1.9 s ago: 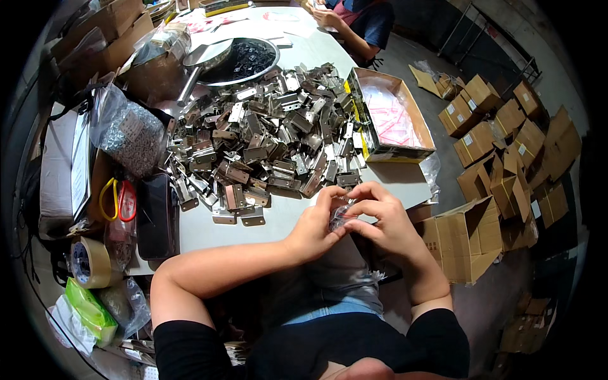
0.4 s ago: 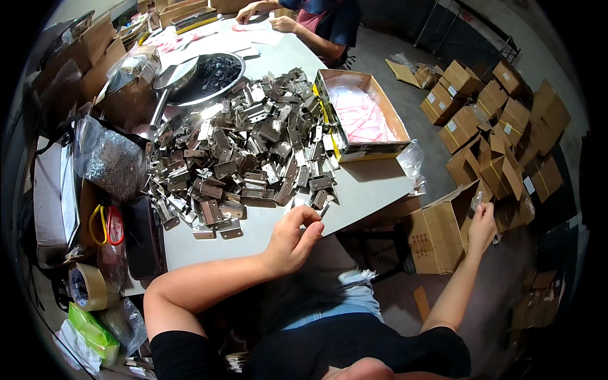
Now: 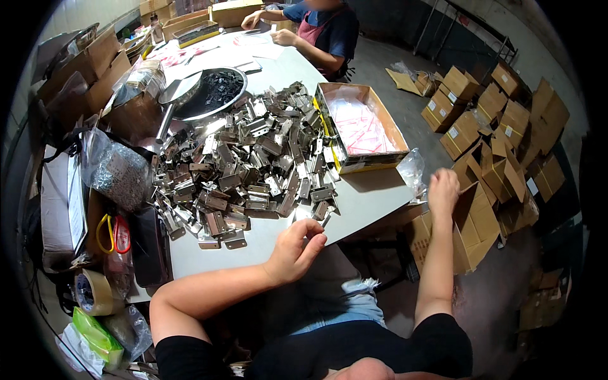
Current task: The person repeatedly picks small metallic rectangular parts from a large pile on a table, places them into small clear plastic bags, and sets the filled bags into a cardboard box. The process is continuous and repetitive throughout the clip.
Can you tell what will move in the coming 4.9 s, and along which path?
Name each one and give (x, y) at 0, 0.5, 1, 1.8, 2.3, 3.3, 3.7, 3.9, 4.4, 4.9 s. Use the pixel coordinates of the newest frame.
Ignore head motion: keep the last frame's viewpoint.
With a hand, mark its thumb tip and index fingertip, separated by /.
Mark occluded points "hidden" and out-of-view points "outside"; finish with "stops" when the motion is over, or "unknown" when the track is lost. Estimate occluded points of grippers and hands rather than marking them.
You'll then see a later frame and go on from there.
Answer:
small clear zip bag: hidden (341, 107) (329, 232) (349, 261) (330, 271) (340, 276) (340, 275) (338, 272) (330, 266) (336, 272)
small metal hinge plate: hidden hidden hidden (299, 221) (299, 221) (297, 235) (297, 236) (297, 239) hidden hidden
left hand: (323, 238)/(320, 232) (331, 249)/(327, 242) (332, 237)/(323, 214) (343, 263)/(344, 259) (333, 265)/(332, 258) (345, 289)/(346, 270) (347, 289)/(345, 272) (348, 285)/(345, 270) (348, 273)/(351, 263) (348, 287)/(351, 272)
right hand: (435, 177)/(439, 175) (332, 117)/(338, 119) (331, 230)/(331, 223) (368, 162)/(368, 150) (344, 277)/(342, 264) (306, 228)/(304, 223) (308, 217)/(308, 213) (304, 232)/(303, 226) (344, 256)/(337, 253) (333, 210)/(327, 199)

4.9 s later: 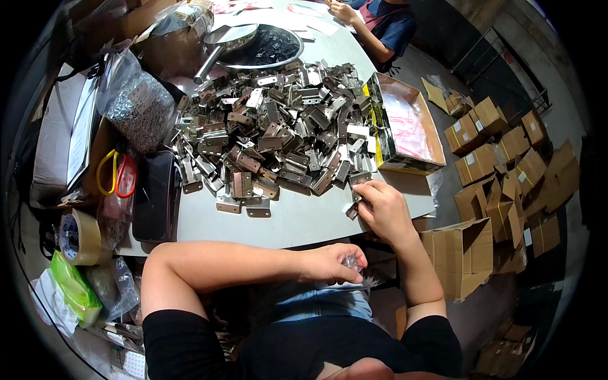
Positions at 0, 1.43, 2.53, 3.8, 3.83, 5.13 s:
small metal hinge plate: (352, 210) (350, 255) hidden hidden hidden hidden
small metal hinge plate: (360, 178) (360, 178) (360, 178) (354, 189) (353, 189) (368, 202)
right hand: (363, 201)/(359, 188) (358, 260)/(358, 252) (371, 192)/(376, 185) (354, 196)/(353, 180) (354, 198)/(353, 181) (373, 203)/(374, 195)

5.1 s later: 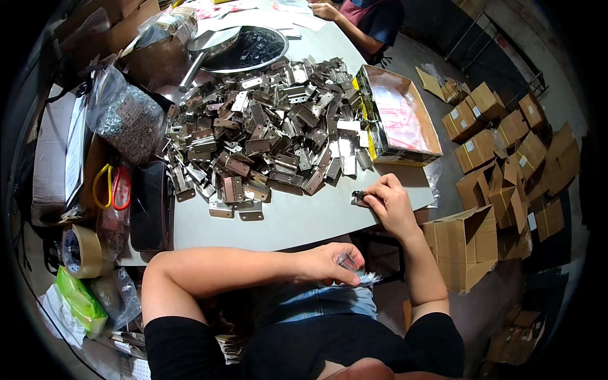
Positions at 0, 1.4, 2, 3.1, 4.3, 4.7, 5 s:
small clear zip bag: (347, 263) (345, 250) (337, 209) (341, 208) hidden hidden hidden
small clear zip bag: hidden hidden hidden hidden hidden (401, 103) (355, 215)
small metal hinge plate: (360, 199) (347, 244) hidden hidden hidden hidden hidden
left hand: (359, 282)/(361, 266) (362, 259)/(363, 243) (344, 217)/(342, 195) (330, 195)/(329, 198) (346, 220)/(341, 213) (347, 224)/(342, 213) (350, 223)/(352, 201)
right hand: (369, 198)/(369, 190) (358, 258)/(356, 249) (352, 217)/(355, 210) (358, 217)/(364, 213) (393, 122)/(394, 106) (403, 113)/(406, 111) (371, 217)/(372, 211)

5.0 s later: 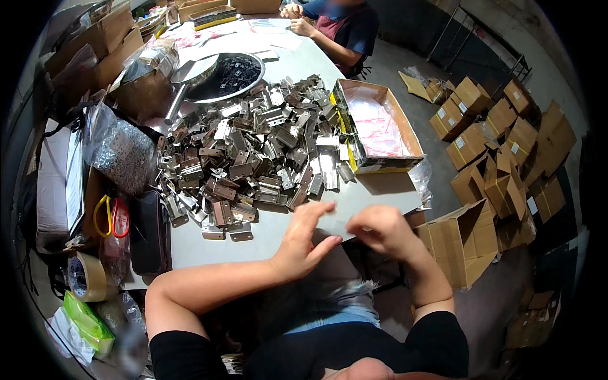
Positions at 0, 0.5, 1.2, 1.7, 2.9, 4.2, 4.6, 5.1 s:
small clear zip bag: (340, 227) (340, 240) (337, 253) (340, 268) (346, 283) (339, 268) stops
small metal hinge plate: hidden hidden hidden hidden (327, 227) (340, 265) stops
small metal hinge plate: (346, 172) (346, 172) (346, 172) (345, 177) (347, 209) hidden hidden hidden
small metal hinge plate: hidden hidden hidden hidden hidden (318, 184) (318, 188) (349, 200)
left hand: (336, 235)/(335, 214) (334, 243)/(334, 241) (337, 260)/(344, 227) (345, 278)/(355, 249) (345, 298)/(360, 275) (352, 283)/(356, 266) stops
right hand: (356, 227)/(356, 221) (353, 247)/(361, 227) (342, 285)/(337, 262) (346, 188)/(350, 183) (347, 233)/(352, 209) (331, 198)/(320, 181) (312, 210)/(319, 179) (348, 199)/(345, 192)

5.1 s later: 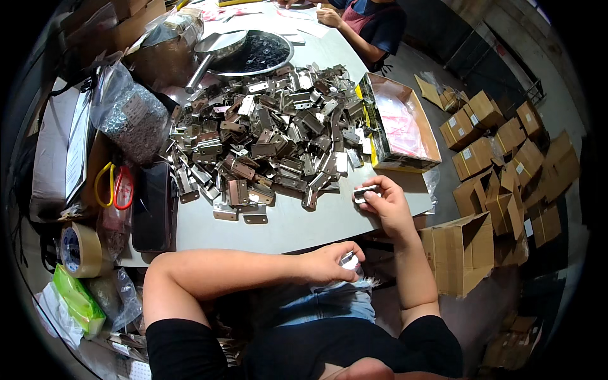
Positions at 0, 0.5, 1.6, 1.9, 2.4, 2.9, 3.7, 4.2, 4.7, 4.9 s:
small metal hinge plate: (366, 194) (358, 227) hidden hidden hidden hidden hidden hidden hidden hidden
small metal hinge plate: hidden hidden (342, 195) (358, 169) (355, 185) (351, 202) (362, 257) hidden hidden hidden
small metal hinge plate: hidden hidden hidden hidden hidden (334, 189) (334, 189) (334, 189) (344, 195) (349, 196)
left hand: (357, 280)/(362, 260) (362, 263)/(367, 241) (356, 282)/(365, 263) (354, 284)/(362, 266) (354, 282)/(361, 265) (353, 282)/(360, 266) (360, 277)/(368, 251) (362, 277)/(368, 251) (359, 287)/(369, 264) (358, 290)/(367, 269)
right hand: (365, 193)/(363, 186) (368, 218)/(364, 216) (348, 199)/(350, 191) (355, 172)/(361, 169) (343, 190)/(348, 184) (348, 205)/(356, 200) (368, 265)/(361, 258) (356, 254)/(352, 249) (356, 206)/(342, 196) (353, 201)/(350, 187)

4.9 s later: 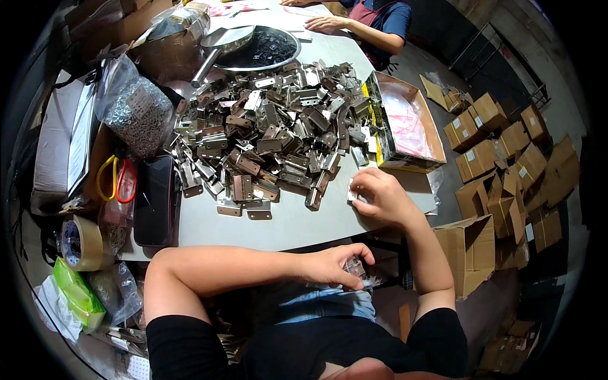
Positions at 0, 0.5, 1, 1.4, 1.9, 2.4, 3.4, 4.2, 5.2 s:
small clear zip bag: (354, 268) (354, 269) (351, 252) (350, 246) (349, 247) (354, 220) (353, 219) (380, 227) hidden
small metal hinge plate: (354, 194) (321, 186) (377, 213) (365, 237) hidden hidden hidden hidden hidden
left hand: (360, 289)/(370, 268) (359, 290)/(370, 268) (365, 265)/(369, 239) (364, 265)/(368, 232) (368, 266)/(369, 229) (359, 238)/(362, 203) (349, 210)/(346, 207) (346, 207)/(344, 207) (351, 222)/(347, 219)
right hand: (357, 200)/(355, 185) (322, 190)/(329, 177) (384, 200)/(372, 198) (366, 241)/(363, 229) (355, 247)/(354, 237) (361, 242)/(368, 234) (358, 218)/(362, 208) (401, 226)/(405, 229) (408, 137)/(411, 132)

